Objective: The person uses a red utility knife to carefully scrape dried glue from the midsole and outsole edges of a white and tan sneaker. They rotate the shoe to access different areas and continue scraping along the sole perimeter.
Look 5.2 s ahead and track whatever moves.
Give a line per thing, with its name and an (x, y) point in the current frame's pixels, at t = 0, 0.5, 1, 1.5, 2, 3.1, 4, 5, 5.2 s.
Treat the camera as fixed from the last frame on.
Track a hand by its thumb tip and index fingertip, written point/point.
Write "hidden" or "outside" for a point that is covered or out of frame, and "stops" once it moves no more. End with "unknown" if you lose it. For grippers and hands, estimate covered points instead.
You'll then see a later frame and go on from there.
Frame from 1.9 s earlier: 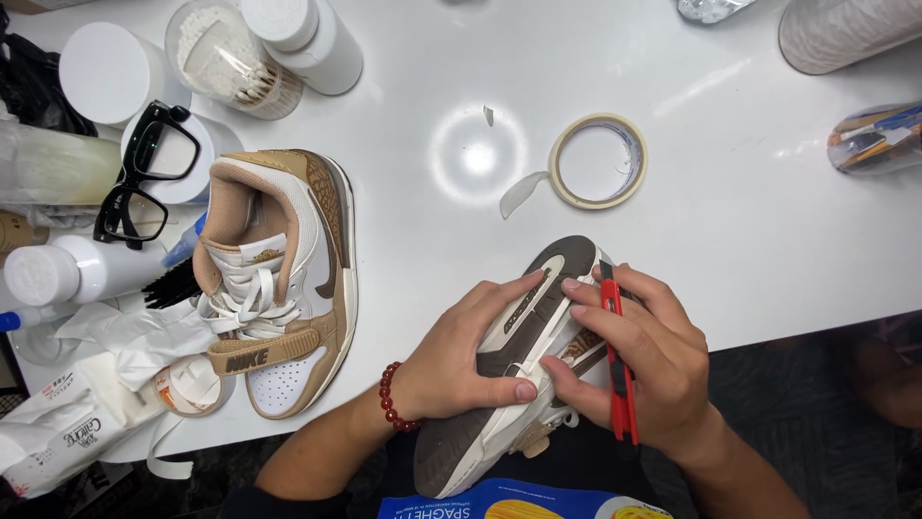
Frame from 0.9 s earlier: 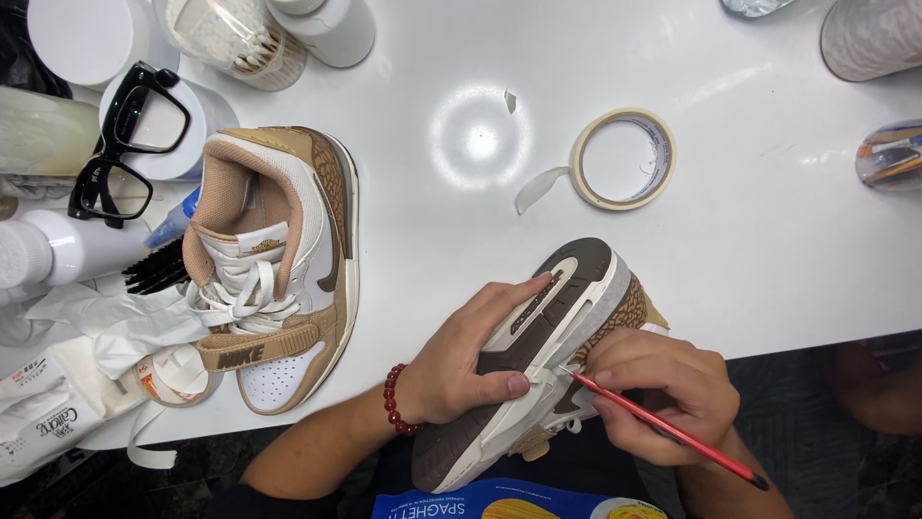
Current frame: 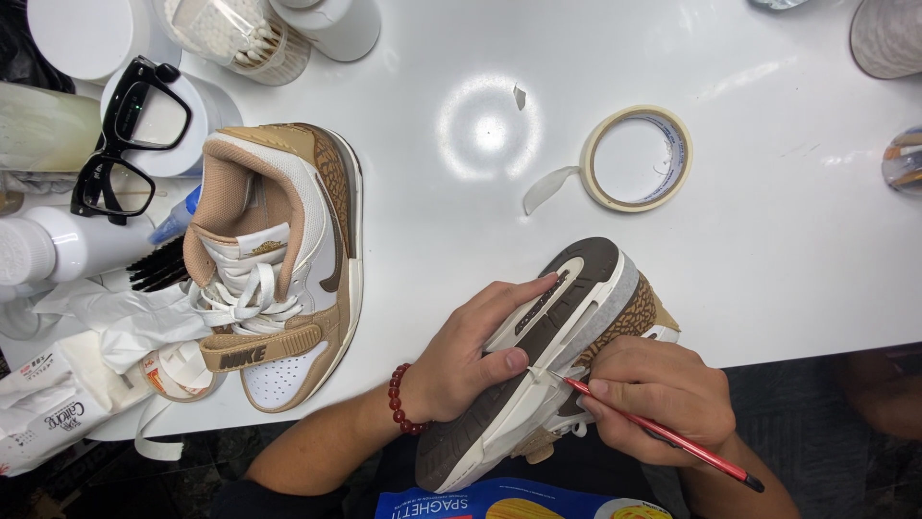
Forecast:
white and tan sneaker with taped sole: (542, 363) (541, 363) (541, 363) (545, 360) (549, 354) (556, 351) stops
red utility knife: (658, 430) (657, 428) (654, 431) (647, 439) (643, 430) (665, 430) (685, 421) (679, 419) (698, 412)
left hand: (521, 354)/(551, 279) (521, 357)/(550, 278) (534, 407)/(550, 281) (532, 400)/(552, 280) (533, 393)/(552, 279) stops
right hand: (585, 394)/(593, 384) (584, 393)/(592, 380) (580, 394)/(591, 381) (574, 400)/(588, 394) (576, 402)/(588, 393) (584, 398)/(600, 393) (603, 402)/(617, 387) (594, 395)/(603, 376) (615, 393)/(624, 376)

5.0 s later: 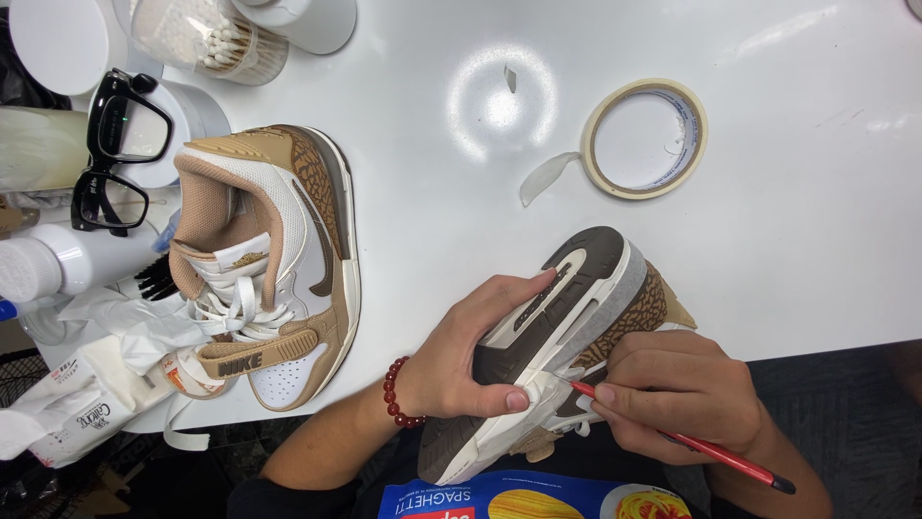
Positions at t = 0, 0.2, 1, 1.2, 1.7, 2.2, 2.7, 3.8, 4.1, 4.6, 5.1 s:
white and tan sneaker with taped sole: (549, 355) (551, 356) (550, 357) (549, 358) (547, 357) (548, 355) (550, 354) (554, 351) (564, 341) (562, 332) (561, 329)
red utility knife: (676, 434) (696, 428) (681, 461) (669, 454) (663, 448) (664, 450) (674, 446) (679, 467) (645, 467) (626, 462) (613, 462)
left hand: (521, 402)/(550, 277) (521, 402)/(551, 277) (515, 404)/(543, 277) (517, 407)/(544, 276) (517, 404)/(544, 275) (516, 403)/(545, 277) (517, 404)/(546, 275) (525, 414)/(535, 272) (528, 418)/(521, 274) (522, 407)/(506, 267) (518, 402)/(503, 265)
right hand: (587, 403)/(593, 387) (609, 402)/(616, 387) (600, 400)/(606, 394) (587, 401)/(592, 393) (580, 402)/(586, 393) (577, 405)/(583, 396) (584, 405)/(588, 395) (613, 417)/(627, 407) (592, 415)/(608, 409) (576, 411)/(591, 403) (572, 411)/(584, 407)

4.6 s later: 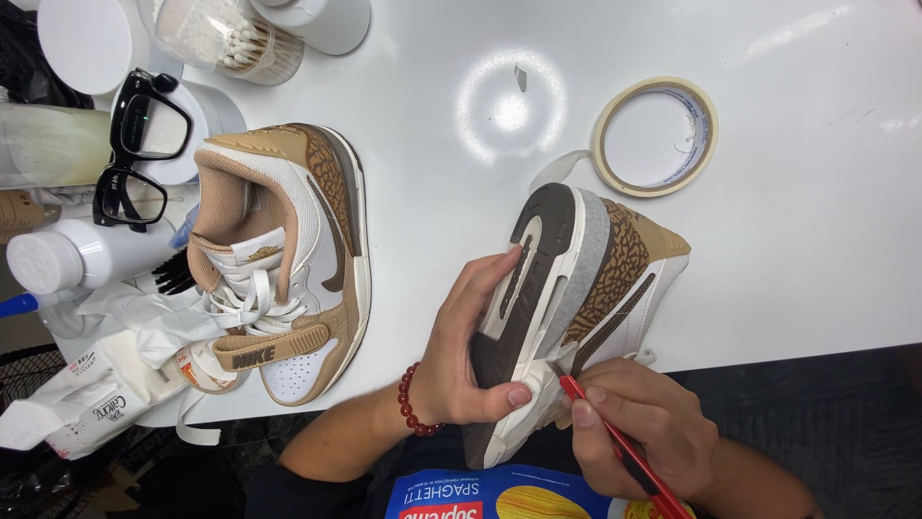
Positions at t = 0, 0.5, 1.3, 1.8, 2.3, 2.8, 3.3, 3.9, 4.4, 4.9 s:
white and tan sneaker with taped sole: (565, 320) (564, 317) (564, 317) (564, 316) (564, 317) (562, 323) (546, 328) stops
red utility knife: (627, 447) (613, 446) (613, 444) (601, 449) (599, 453) (655, 454) (599, 451) (647, 431) (607, 448) (615, 479)
small scrap of masking tape: hidden hidden hidden hidden hidden hidden hidden hidden (545, 386) (556, 428)
left hand: (524, 392)/(511, 257) (521, 386)/(508, 255) (524, 386)/(508, 255) (523, 387)/(507, 255) (521, 386)/(510, 249) (520, 392)/(510, 251) (525, 420)/(493, 255) (539, 433)/(494, 260) (546, 450)/(490, 266) (543, 439)/(489, 261)
right hand: (578, 398)/(593, 389) (574, 397)/(586, 392) (570, 393)/(584, 381) (570, 399)/(578, 390) (570, 400)/(579, 396) (593, 426)/(588, 393) (529, 405)/(536, 387) (562, 387)/(567, 363) (538, 404)/(563, 380) (549, 429)/(581, 421)

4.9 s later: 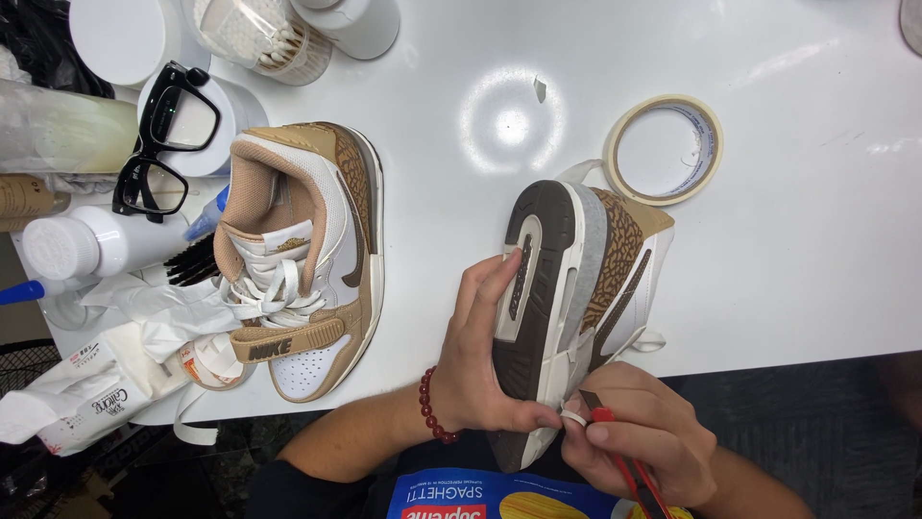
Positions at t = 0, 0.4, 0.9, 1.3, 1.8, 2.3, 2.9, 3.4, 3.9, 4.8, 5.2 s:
white and tan sneaker with taped sole: (565, 321) (578, 319) (587, 317) (582, 315) (556, 321) (547, 308) (552, 301) (554, 298) (551, 299) (553, 306) (554, 311)
red utility knife: (632, 467) (681, 446) (682, 447) (658, 474) (634, 397) (620, 371) (640, 379) (634, 388) (679, 351) (708, 327) (709, 322)
small scrap of masking tape: (573, 418) (615, 389) (606, 388) (572, 447) (466, 251) hidden hidden hidden hidden hidden (467, 17)
left hand: (560, 430)/(510, 257) (548, 381)/(516, 246) (547, 363)/(518, 283) (551, 443)/(559, 434) (460, 266)/(458, 250) (469, 247)/(450, 224) (464, 233)/(455, 205) (476, 242)/(463, 211) (484, 263)/(472, 258) (483, 258)/(444, 205) (541, 370)/(536, 313)
right hand: (566, 421)/(600, 410) (610, 400)/(655, 385) (604, 397)/(648, 383) (567, 449)/(600, 431) (557, 336)/(576, 319) (544, 318)/(556, 306) (559, 324)/(574, 304) (556, 333)/(573, 315) (595, 322)/(604, 307) (611, 309)/(621, 303) (621, 311)/(627, 302)

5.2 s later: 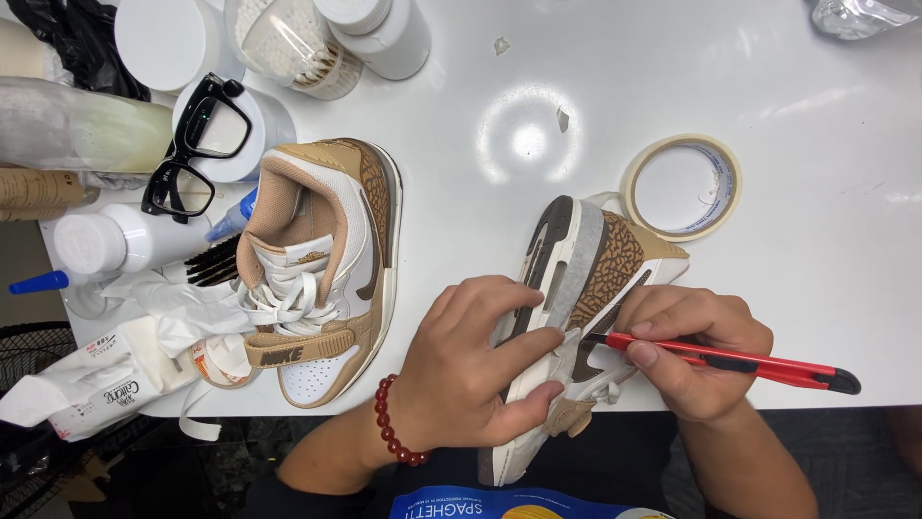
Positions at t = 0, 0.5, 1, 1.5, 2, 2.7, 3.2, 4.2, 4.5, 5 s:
red utility knife: (723, 360) (723, 356) (728, 340) (741, 338) (739, 334) (750, 343) (699, 363) (697, 344) (686, 356) (682, 369)
left hand: (551, 394)/(551, 336) (524, 356)/(543, 311) (550, 344)/(577, 275) (542, 318)/(555, 300) (543, 340)/(560, 302) (529, 329)/(543, 312) (551, 387)/(546, 354) (543, 348)/(548, 325) (537, 362)/(544, 332) (546, 366)/(553, 332)
right hand: (634, 342)/(641, 333) (636, 338)/(642, 332) (649, 327)/(654, 323) (664, 326)/(668, 323) (661, 325)/(665, 321) (661, 329)/(667, 323) (604, 341)/(611, 328) (595, 329)/(606, 321) (589, 344)/(599, 337) (589, 352)/(597, 346)

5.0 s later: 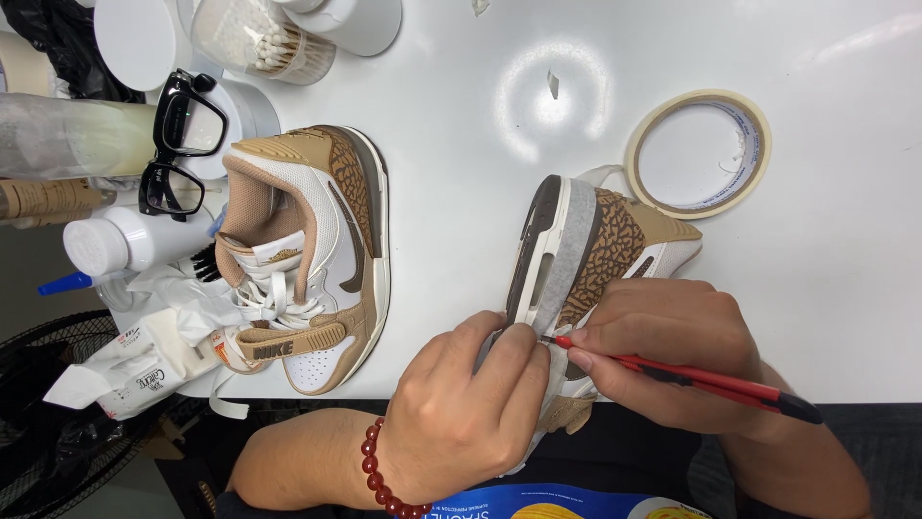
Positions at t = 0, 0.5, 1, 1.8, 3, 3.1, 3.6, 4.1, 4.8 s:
white and tan sneaker with taped sole: (568, 321) (571, 321) (571, 321) (568, 325) (556, 327) (556, 329) (556, 333) (549, 339) (549, 339)
red utility knife: (681, 376) (688, 382) (692, 382) (700, 376) (673, 402) (672, 402) (681, 392) (675, 366) (686, 342)
tiny sliver of masking tape: hidden hidden hidden (514, 353) (495, 377) (492, 373) (445, 356) (387, 334) hidden
left hand: (529, 371)/(534, 336) (534, 366)/(535, 332) (535, 358)/(535, 333) (510, 364)/(504, 349) (493, 367)/(485, 361) (482, 363)/(478, 360) (448, 367)/(454, 363) (376, 334)/(364, 336) (338, 150)/(370, 138)
right hand: (577, 355)/(583, 350) (586, 355)/(589, 355) (592, 354)/(596, 354) (591, 356)/(598, 354) (579, 372)/(577, 362) (581, 371)/(579, 363) (583, 364)/(582, 358) (589, 348)/(588, 346) (590, 328)/(601, 333)

